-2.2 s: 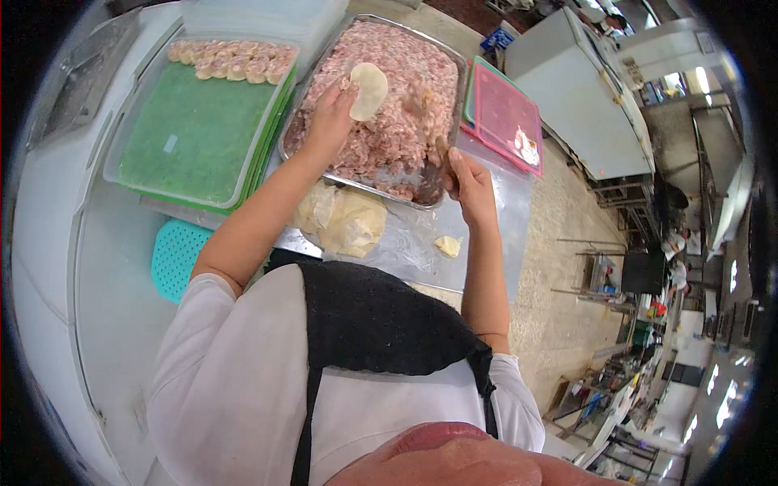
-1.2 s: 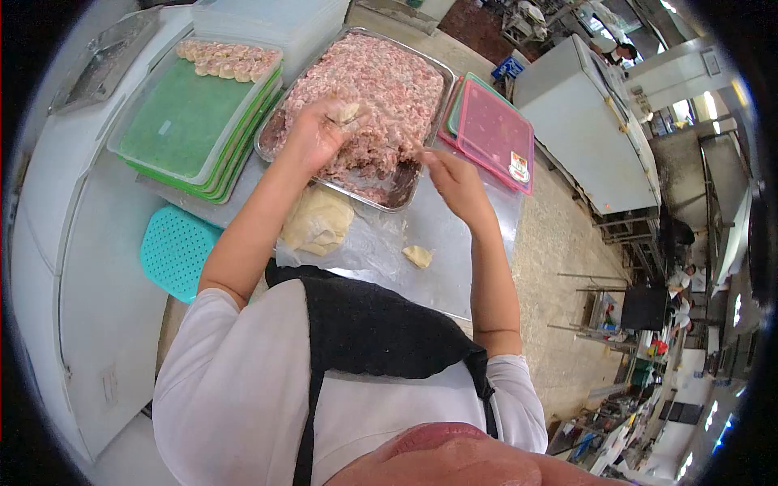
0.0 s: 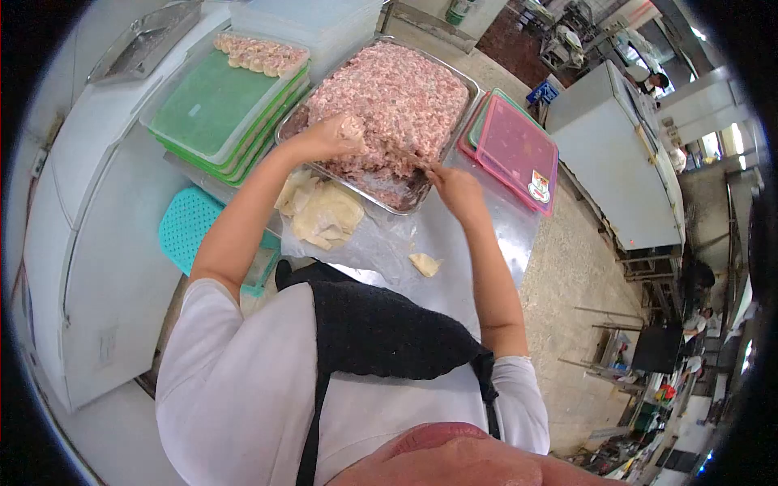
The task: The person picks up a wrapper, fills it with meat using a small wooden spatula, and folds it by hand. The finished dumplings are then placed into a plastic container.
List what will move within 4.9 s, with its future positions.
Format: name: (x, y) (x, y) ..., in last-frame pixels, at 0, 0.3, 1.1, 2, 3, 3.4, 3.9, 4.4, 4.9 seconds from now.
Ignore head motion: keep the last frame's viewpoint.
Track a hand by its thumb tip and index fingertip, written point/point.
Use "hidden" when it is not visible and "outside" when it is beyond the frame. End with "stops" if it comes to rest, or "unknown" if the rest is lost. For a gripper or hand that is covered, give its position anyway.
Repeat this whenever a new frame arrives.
small wooden spatula: (411, 159) (366, 144) (277, 110) (416, 173) (407, 176) (412, 188) (370, 175) (388, 174) (379, 146)
round dumpling wrapper: (350, 128) (334, 122) (220, 73) hidden (226, 58) stops
round dumpling wrapper: hidden hidden hidden hidden hidden (313, 193) (310, 185) (322, 152) (348, 129)
left hand: (358, 146)/(354, 125) (343, 136)/(354, 108) (211, 90)/(223, 69) (241, 70)/(246, 40) (328, 208)/(325, 198) (306, 183)/(304, 171) (308, 179)/(313, 177) (322, 123)/(340, 129) (326, 93)/(360, 95)
right hand: (431, 171)/(434, 166) (390, 170)/(391, 159) (283, 119)/(296, 115) (447, 168)/(458, 177) (428, 184)/(430, 187) (438, 185)/(441, 191) (395, 174)/(402, 185) (398, 185)/(399, 195) (395, 167)/(400, 158)

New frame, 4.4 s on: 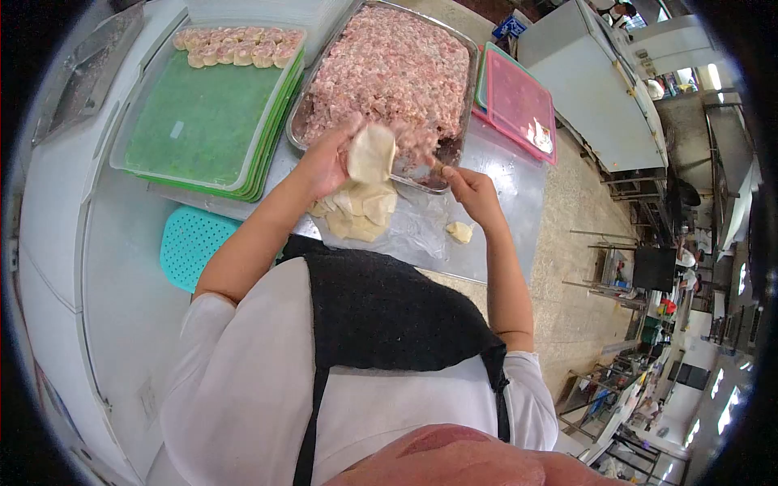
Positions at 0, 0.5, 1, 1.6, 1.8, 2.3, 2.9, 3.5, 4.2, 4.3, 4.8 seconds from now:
small wooden spatula: (428, 159) (422, 134) (427, 135) (440, 161) (443, 132) (453, 124) (336, 112) (452, 187) (435, 164) (421, 182) (427, 175)
round dumpling wrapper: (371, 154) (382, 118) (390, 120) (427, 153) (390, 120) (382, 121) (214, 92) (187, 53) stops
left hand: (360, 120)/(378, 122) (347, 81)/(384, 77) (360, 82)/(389, 81) (440, 171)/(444, 147) (402, 138)/(396, 115) (399, 141)/(414, 94) (232, 114)/(230, 87) (192, 52)/(185, 18) (374, 194)/(374, 179) (372, 193)/(372, 178) (362, 196)/(361, 186)
right hand: (444, 171)/(441, 178) (444, 156)/(444, 144) (467, 161)/(464, 147) (466, 173)/(455, 163) (473, 151)/(468, 134) (486, 158)/(481, 147) (371, 149)/(374, 130) (460, 211)/(448, 211) (453, 167)/(454, 170) (442, 189)/(442, 190) (457, 174)/(460, 173)

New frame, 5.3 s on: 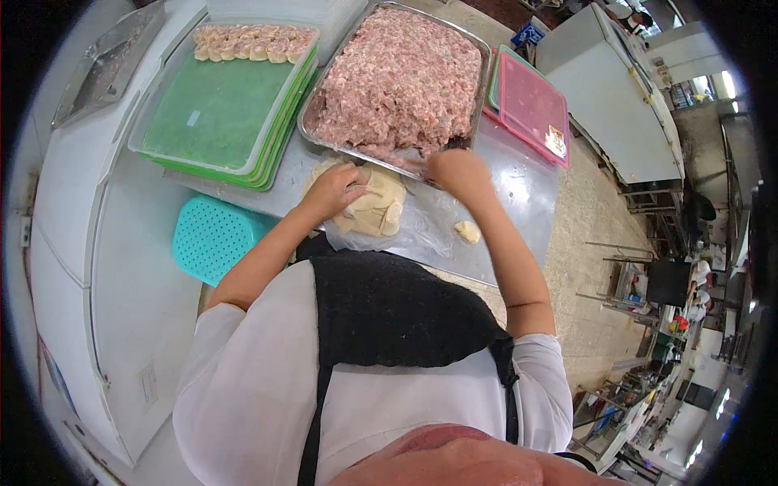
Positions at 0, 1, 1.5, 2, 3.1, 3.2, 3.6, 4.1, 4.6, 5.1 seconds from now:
small wooden spatula: (407, 164) (399, 161) (427, 112) (421, 103) (451, 127) (440, 136) (433, 119) (438, 139) (409, 96) (378, 136)
round dumpling wrapper: hidden (367, 115) (400, 103) (395, 90) (395, 107) (399, 119) (378, 104) (405, 121) (329, 91) (195, 68)
left hand: (361, 188)/(360, 179) (345, 114)/(352, 96) (387, 85)/(396, 73) (364, 46)/(401, 57) (418, 129)/(432, 94) (421, 141)/(432, 115) (412, 113)/(394, 97) (430, 145)/(431, 117) (345, 117)/(343, 78) (189, 85)/(188, 62)
right hand: (430, 164)/(443, 169) (412, 162)/(422, 168) (440, 110)/(437, 135) (424, 124)/(419, 121) (479, 144)/(466, 142) (467, 148)/(458, 141) (468, 134)/(465, 121) (480, 162)/(470, 151) (455, 130)/(451, 115) (396, 173)/(401, 161)

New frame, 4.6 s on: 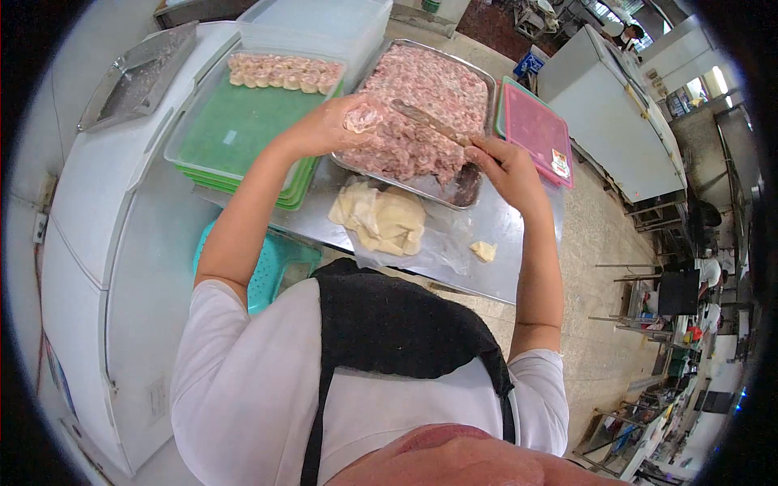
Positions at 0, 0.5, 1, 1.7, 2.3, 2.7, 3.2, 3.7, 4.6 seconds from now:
small wooden spatula: (432, 123) (403, 159) (466, 229) (468, 182) (457, 191) (455, 174) (450, 181) (465, 147) (450, 153)
round dumpling wrapper: (361, 118) (234, 91) (235, 73) (218, 74) (225, 77) stops
round dumpling wrapper: hidden hidden hidden hidden hidden (387, 198) (398, 196) (403, 122) (414, 138)
left hand: (379, 139)/(376, 107) (228, 106)/(227, 84) (229, 70)/(231, 49) (227, 75)/(233, 47) (407, 222)/(407, 213) (390, 198)/(395, 182) (391, 177)/(390, 175) (394, 108)/(400, 102) (397, 105)/(419, 106)
right hand: (471, 150)/(466, 138) (421, 191)/(424, 182) (457, 257)/(455, 248) (489, 191)/(500, 200) (488, 188)/(489, 191) (483, 176)/(486, 178) (465, 182)/(476, 188) (477, 159)/(469, 174) (478, 173)/(476, 165)

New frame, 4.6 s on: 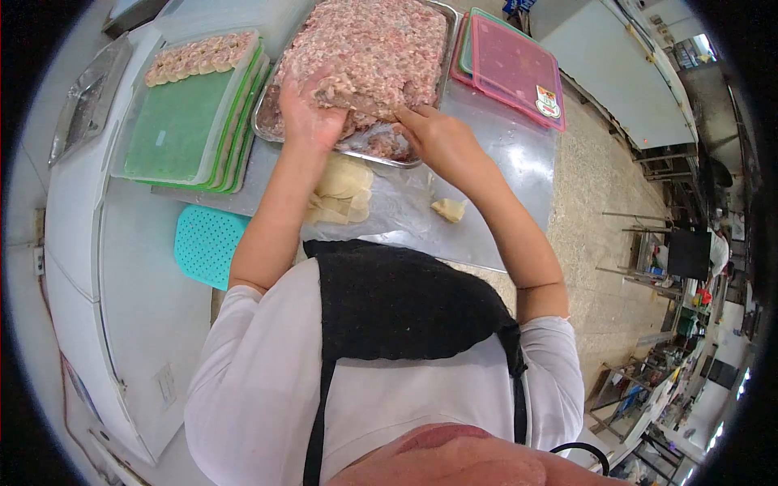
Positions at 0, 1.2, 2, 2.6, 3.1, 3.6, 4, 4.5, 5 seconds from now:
small wooden spatula: (365, 104) (401, 78) (279, 86) (378, 141) (378, 143) (409, 133) (396, 138) (381, 152) (314, 134)
round dumpling wrapper: (328, 95) (319, 86) (243, 55) (211, 70) (237, 64) (230, 74) stops
round dumpling wrapper: hidden hidden hidden hidden hidden hidden (325, 176) (311, 177) (296, 161)
left hand: (291, 65)/(325, 57) (341, 98)/(338, 45) (253, 72)/(243, 47) (210, 84)/(210, 55) (234, 74)/(237, 33) (334, 170)/(335, 160) (321, 166)/(319, 164) (305, 154)/(309, 154) (291, 147)/(295, 147)
right hand: (404, 124)/(404, 114) (443, 100)/(436, 92) (320, 117)/(329, 96) (383, 183)/(401, 175) (397, 174)/(396, 177) (437, 128)/(448, 130) (427, 130)/(432, 133) (396, 153)/(413, 156) (322, 133)/(339, 134)

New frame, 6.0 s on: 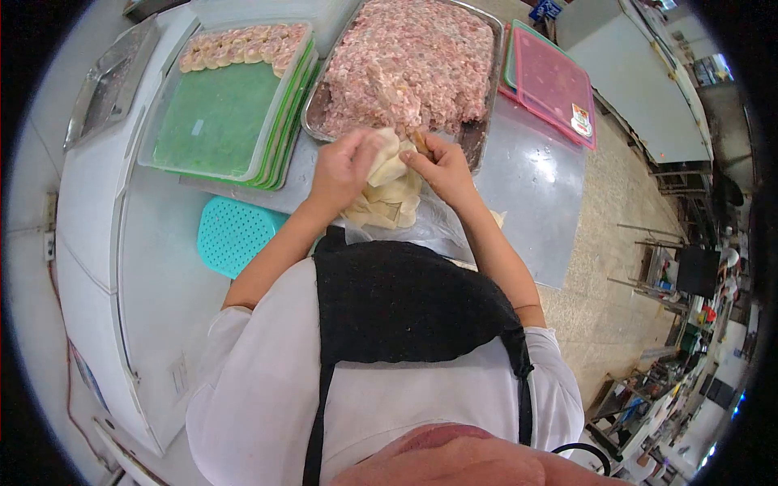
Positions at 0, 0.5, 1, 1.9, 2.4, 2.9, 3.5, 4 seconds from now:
small wooden spatula: (407, 125) (409, 97) (421, 136) (463, 85) (469, 92) (452, 116) (477, 106) (428, 87)
round dumpling wrapper: (387, 157) (370, 109) (326, 97) (393, 97) (400, 89) (400, 102) (399, 85) (376, 78)
left hand: (380, 140)/(382, 138) (349, 85)/(366, 80) (290, 78)/(315, 67) (359, 69)/(386, 60) (389, 57)/(392, 50) (409, 113)/(412, 87) (416, 101)/(401, 78) (392, 94)/(379, 68)
right hand: (402, 150)/(408, 152) (433, 128)/(428, 127) (429, 138)/(446, 140) (486, 96)/(484, 94) (495, 111)/(491, 104) (486, 131)/(477, 129) (505, 119)/(500, 111) (468, 124)/(467, 112)

